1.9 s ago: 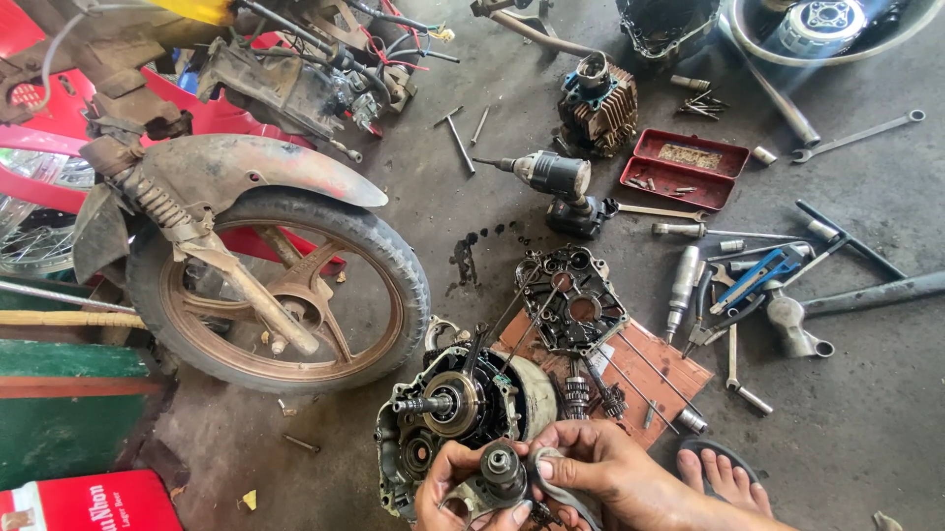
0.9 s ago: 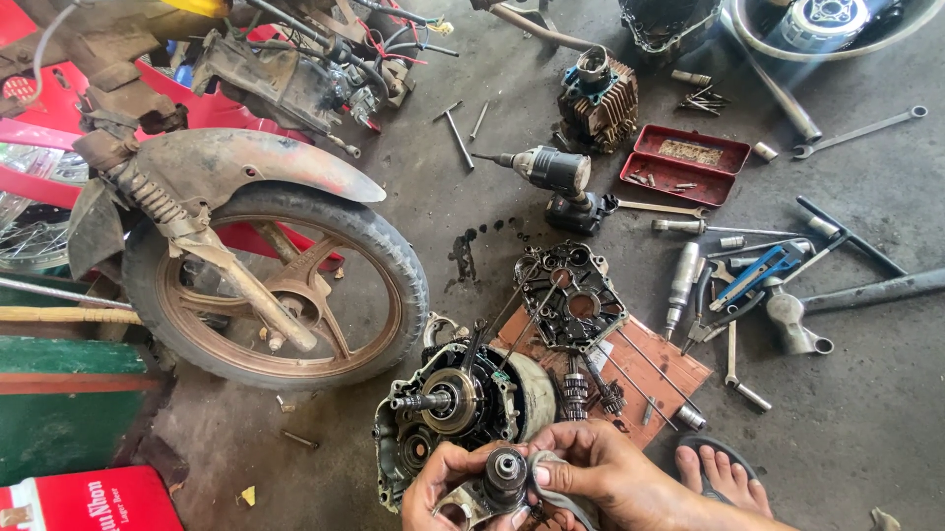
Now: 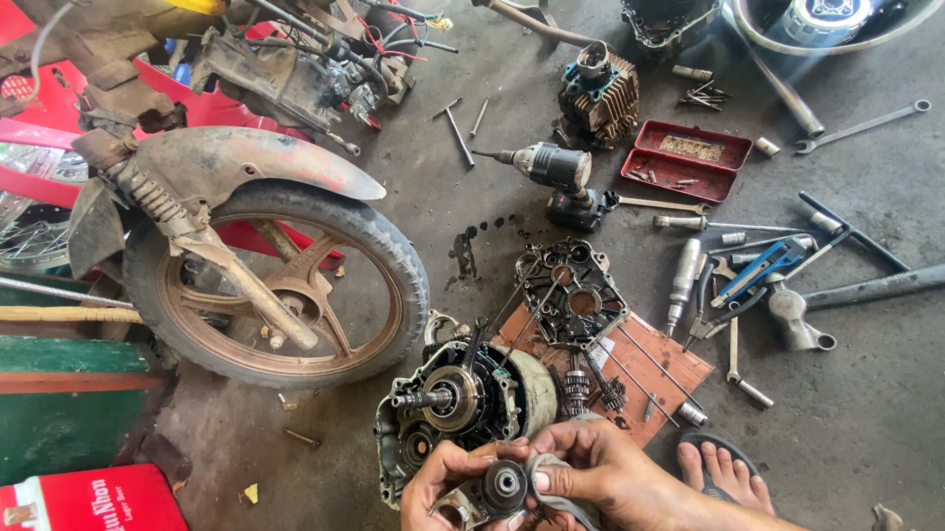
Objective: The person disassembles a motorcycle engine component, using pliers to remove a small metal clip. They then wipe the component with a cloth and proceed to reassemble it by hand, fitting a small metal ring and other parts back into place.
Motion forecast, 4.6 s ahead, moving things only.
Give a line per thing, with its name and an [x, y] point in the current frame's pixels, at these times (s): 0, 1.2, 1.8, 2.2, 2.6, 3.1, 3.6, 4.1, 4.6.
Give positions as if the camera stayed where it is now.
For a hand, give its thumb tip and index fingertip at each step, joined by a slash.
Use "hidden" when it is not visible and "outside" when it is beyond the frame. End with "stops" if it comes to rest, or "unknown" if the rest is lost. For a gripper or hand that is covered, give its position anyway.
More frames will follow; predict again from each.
cylindrical metal gear shift drum: [502, 488] [496, 495] [494, 477] [502, 479] [494, 489] [498, 487] [481, 472] [296, 487] outside
grey cloth rag: [557, 493] [553, 498] [552, 494] [554, 492] [551, 499] [553, 498] [538, 487] [392, 509] outside
left hand: [513, 504]/[481, 470] [511, 507]/[481, 472] [512, 508]/[489, 464] [519, 506]/[489, 469] [513, 511]/[483, 473] [511, 510]/[485, 473] [502, 498]/[475, 463] [323, 524]/[290, 479] outside
right hand: [538, 474]/[528, 472] [534, 486]/[530, 484] [534, 480]/[530, 480] [534, 476]/[531, 472] [535, 489]/[529, 477] [533, 487]/[529, 477] [514, 479]/[515, 470] [330, 475]/[337, 474] outside

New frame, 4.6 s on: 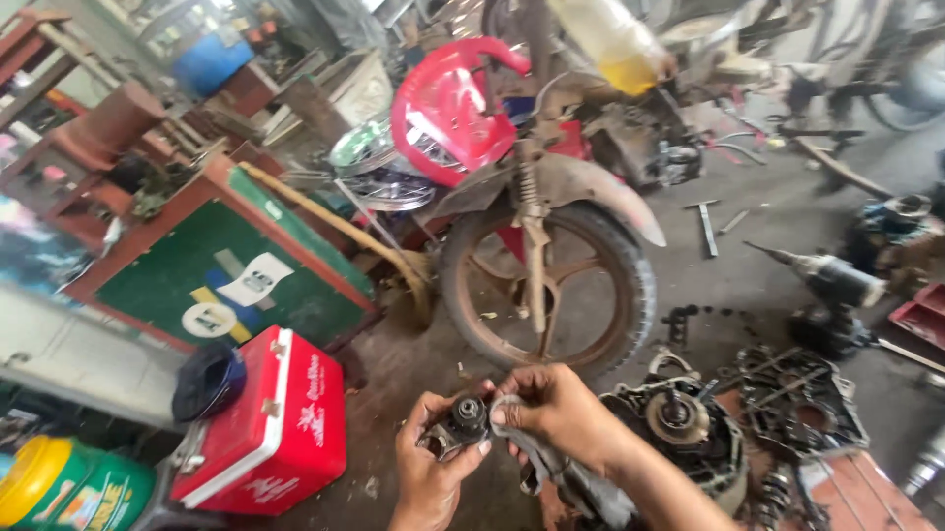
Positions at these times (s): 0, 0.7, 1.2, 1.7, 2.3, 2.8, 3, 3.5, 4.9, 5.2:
cylindrical metal gear shift drum: [465, 419] [464, 475] [475, 476] [470, 489] [479, 487] [472, 484] [472, 482] [473, 479] [488, 466] [488, 465]
grey cloth rag: [554, 469] [527, 495] [529, 501] [526, 506] [532, 507] [529, 509] [529, 509] [529, 506] [539, 501] [539, 501]
left hand: [486, 441]/[462, 412] [484, 493]/[459, 457] [486, 499]/[465, 465] [486, 506]/[459, 470] [486, 510]/[463, 477] [486, 510]/[464, 473] [488, 508]/[467, 474] [486, 508]/[472, 471] [493, 490]/[482, 464] [503, 494]/[477, 469]
right hand: [495, 420]/[498, 419] [499, 474]/[504, 465] [506, 475]/[509, 470] [505, 488]/[509, 477] [508, 486]/[508, 476] [507, 489]/[512, 479] [508, 489]/[516, 481] [508, 486]/[518, 479] [517, 465]/[514, 468] [517, 467]/[514, 462]

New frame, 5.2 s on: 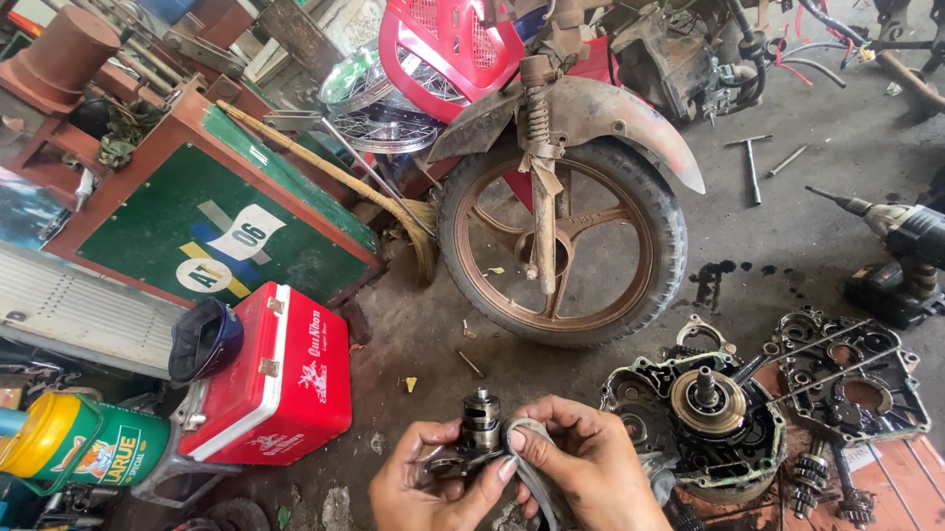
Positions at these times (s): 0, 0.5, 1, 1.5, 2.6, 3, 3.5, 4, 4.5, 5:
cylindrical metal gear shift drum: [483, 432] [483, 442] [483, 440] [502, 430] [507, 461] [501, 449] [486, 457] stops
grey cloth rag: [537, 472] [543, 474] [544, 470] [544, 456] [546, 491] [539, 484] [535, 464] [540, 466] [536, 476] [533, 477]
left hand: [499, 463]/[471, 436] [501, 476]/[464, 434] [486, 469]/[455, 443] [467, 458]/[471, 441] [494, 493]/[520, 456] [498, 476]/[479, 407] [494, 477]/[474, 421] [504, 480]/[483, 425] [488, 483]/[479, 418] [480, 485]/[480, 416]
right hand: [516, 437]/[511, 431] [523, 435]/[510, 428] [523, 445]/[503, 418] [523, 458]/[507, 400] [544, 473]/[521, 422] [533, 473]/[526, 417] [525, 461]/[513, 413] [529, 467]/[514, 419] [532, 446]/[509, 425] [527, 454]/[506, 425]

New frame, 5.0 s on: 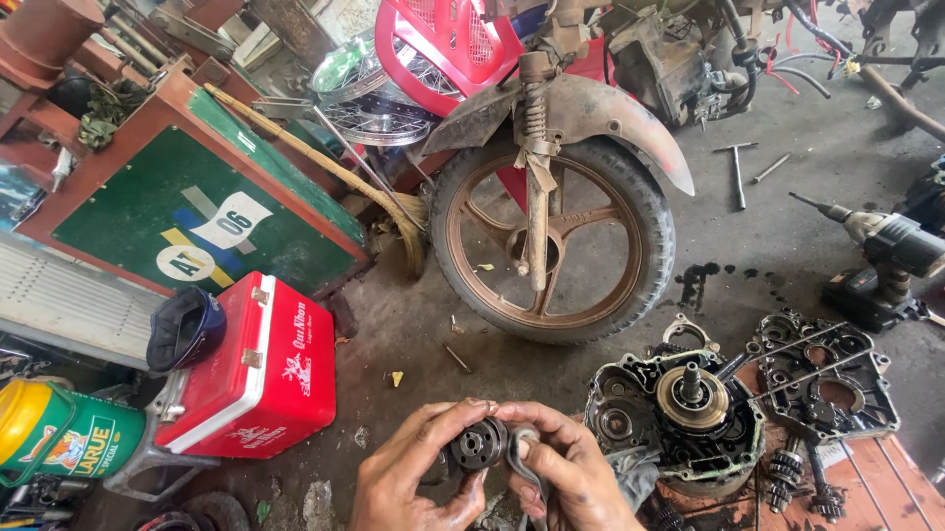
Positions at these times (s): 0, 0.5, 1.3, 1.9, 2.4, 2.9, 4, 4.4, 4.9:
cylindrical metal gear shift drum: [477, 445] [477, 454] [473, 453] [436, 418] [409, 409] [406, 400] [431, 414] [468, 425] [478, 418]
grey cloth rag: [527, 466] [526, 467] [522, 472] [611, 503] outside [912, 498] stops
dark metal shift fork with ring: hidden hidden hidden hidden hidden hidden [546, 473] [524, 437] [531, 429]
left hand: [474, 473]/[475, 405] [466, 484]/[478, 426] [464, 480]/[474, 416] [455, 452]/[427, 388] [417, 437]/[388, 387] [404, 420]/[388, 390] [429, 435]/[412, 393] [464, 448]/[441, 398] [471, 437]/[454, 396]
right hand: [520, 444]/[499, 416] [518, 452]/[503, 418] [511, 446]/[493, 423] [630, 466]/[612, 433] outside [765, 484]/[778, 487] [541, 494]/[547, 457] [521, 466]/[535, 407] [531, 461]/[539, 403]

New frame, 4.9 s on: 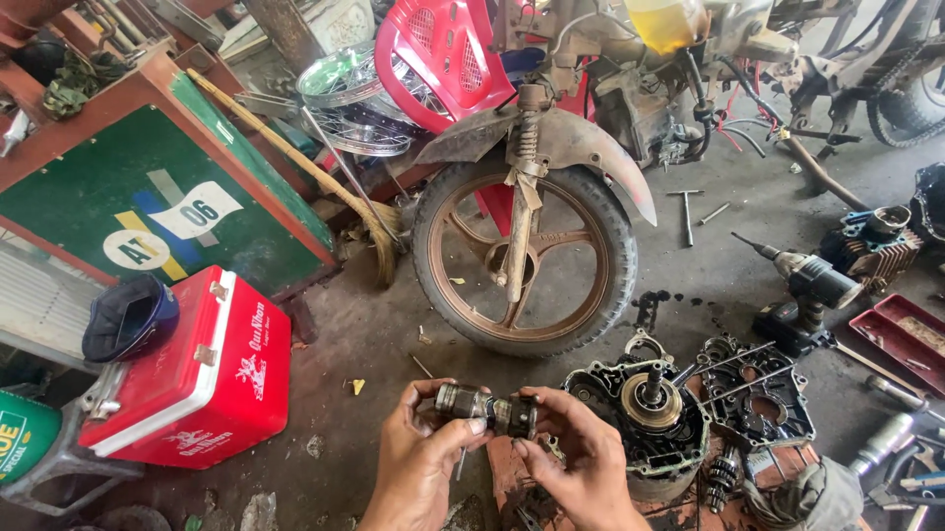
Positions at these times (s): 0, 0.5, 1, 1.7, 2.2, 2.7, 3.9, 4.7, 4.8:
cylindrical metal gear shift drum: [475, 406] [482, 407] [481, 407] [476, 404] [473, 406] [477, 417] [498, 404] [482, 417] [480, 413]
dark metal shift fork with ring: [523, 417] [525, 412] [528, 413] [557, 414] [518, 413] [517, 434] [540, 422] [515, 426] [511, 423]
left hand: [472, 420]/[451, 386] [480, 430]/[455, 387] [484, 431]/[456, 387] [480, 422]/[453, 385] [475, 423]/[447, 394] [478, 423]/[454, 402] [495, 383]/[482, 390] [477, 437]/[484, 402] [478, 431]/[483, 402]
right hand: [521, 447]/[531, 393] [521, 446]/[528, 399] [523, 442]/[536, 402] [533, 417]/[541, 380] [517, 435]/[531, 379] [518, 455]/[532, 408] [528, 435]/[545, 398] [507, 453]/[520, 411] [505, 450]/[518, 407]

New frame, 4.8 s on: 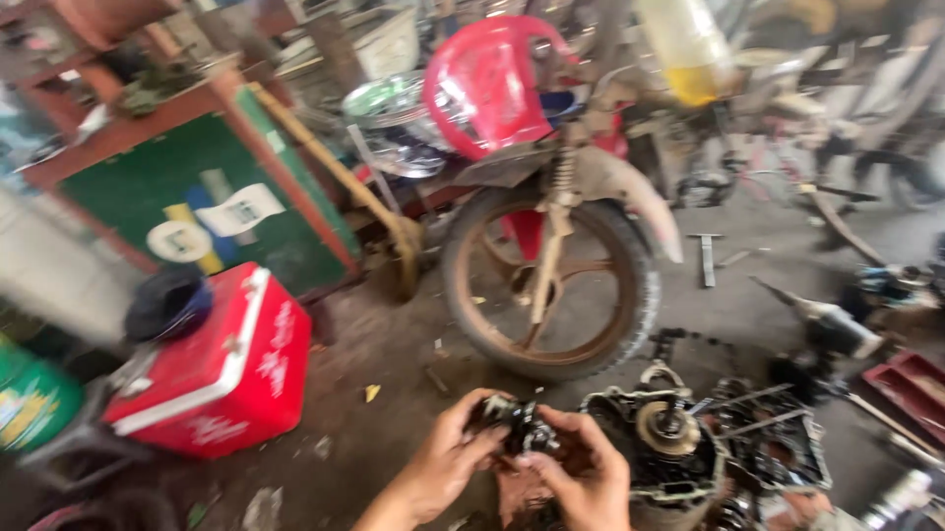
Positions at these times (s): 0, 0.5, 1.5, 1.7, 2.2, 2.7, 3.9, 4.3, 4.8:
cylindrical metal gear shift drum: [505, 419] [472, 413] [477, 410] [480, 411] [485, 414] [494, 417] [495, 421] [497, 416] [507, 420]
dark metal shift fork with ring: [532, 434] [491, 425] [490, 422] [494, 426] [500, 427] [512, 434] [516, 435] stops
left hand: [503, 435]/[508, 409] [459, 400]/[476, 394] [456, 396]/[475, 402] [461, 397]/[479, 402] [466, 396]/[483, 400] [485, 413]/[490, 404] [491, 410]/[493, 406] [495, 413]/[494, 402] [488, 407]/[500, 407]
right hand: [525, 459]/[540, 419] [494, 446]/[513, 400] outside outside/[588, 523] outside/[593, 521] outside [530, 444]/[536, 434] [528, 446]/[539, 438] [540, 448]/[543, 423]

